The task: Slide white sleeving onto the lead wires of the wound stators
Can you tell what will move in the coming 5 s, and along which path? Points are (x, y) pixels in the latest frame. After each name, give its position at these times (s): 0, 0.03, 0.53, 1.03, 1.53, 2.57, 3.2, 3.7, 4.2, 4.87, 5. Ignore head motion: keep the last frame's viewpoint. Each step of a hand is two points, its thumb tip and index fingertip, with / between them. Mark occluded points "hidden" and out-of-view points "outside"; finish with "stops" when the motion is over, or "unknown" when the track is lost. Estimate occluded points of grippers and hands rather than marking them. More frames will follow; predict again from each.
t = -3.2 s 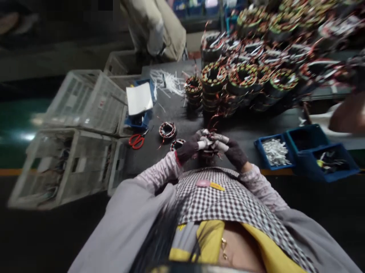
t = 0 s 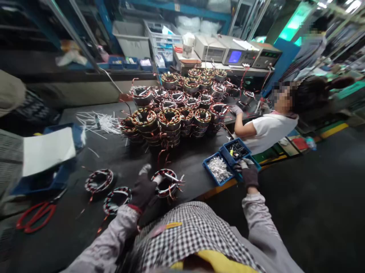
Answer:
wound stator with red lead wires: (166, 185) (166, 185) (161, 189) (163, 189) (166, 188) (163, 187) (162, 188) (158, 188) (159, 186) (168, 184) (167, 186)
short black sleeving: hidden hidden hidden (190, 180) (185, 185) (180, 183) (175, 185) hidden hidden (181, 181) (181, 182)
right hand: (236, 159)/(236, 158) (231, 158)/(231, 158) (157, 182)/(154, 181) (188, 178)/(188, 177) (186, 186)/(185, 185) (181, 184)/(184, 182) (170, 184)/(176, 185) unknown

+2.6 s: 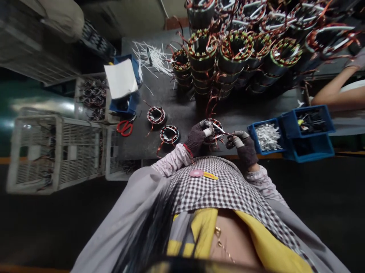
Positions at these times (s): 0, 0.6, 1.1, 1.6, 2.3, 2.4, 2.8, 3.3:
wound stator with red lead wires: (213, 132) (213, 132) (212, 130) (214, 129) (219, 130) (218, 132) (221, 132) (214, 131)
right hand: (231, 135)/(231, 135) (221, 131)/(225, 134) unknown

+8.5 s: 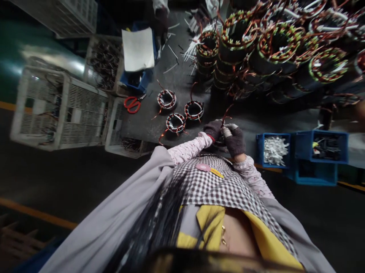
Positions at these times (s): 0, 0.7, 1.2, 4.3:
left hand: (224, 126)/(222, 125) (223, 131)/(223, 132) (216, 124)/(218, 126) (227, 150)/(230, 145)
right hand: (224, 126)/(221, 128) (225, 136)/(231, 124) (222, 133)/(222, 124) (251, 147)/(251, 147)

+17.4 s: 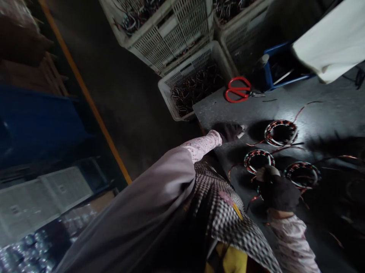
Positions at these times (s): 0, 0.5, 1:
left hand: (241, 132)/(242, 128) (258, 199)/(268, 168) (275, 268)/(278, 252)

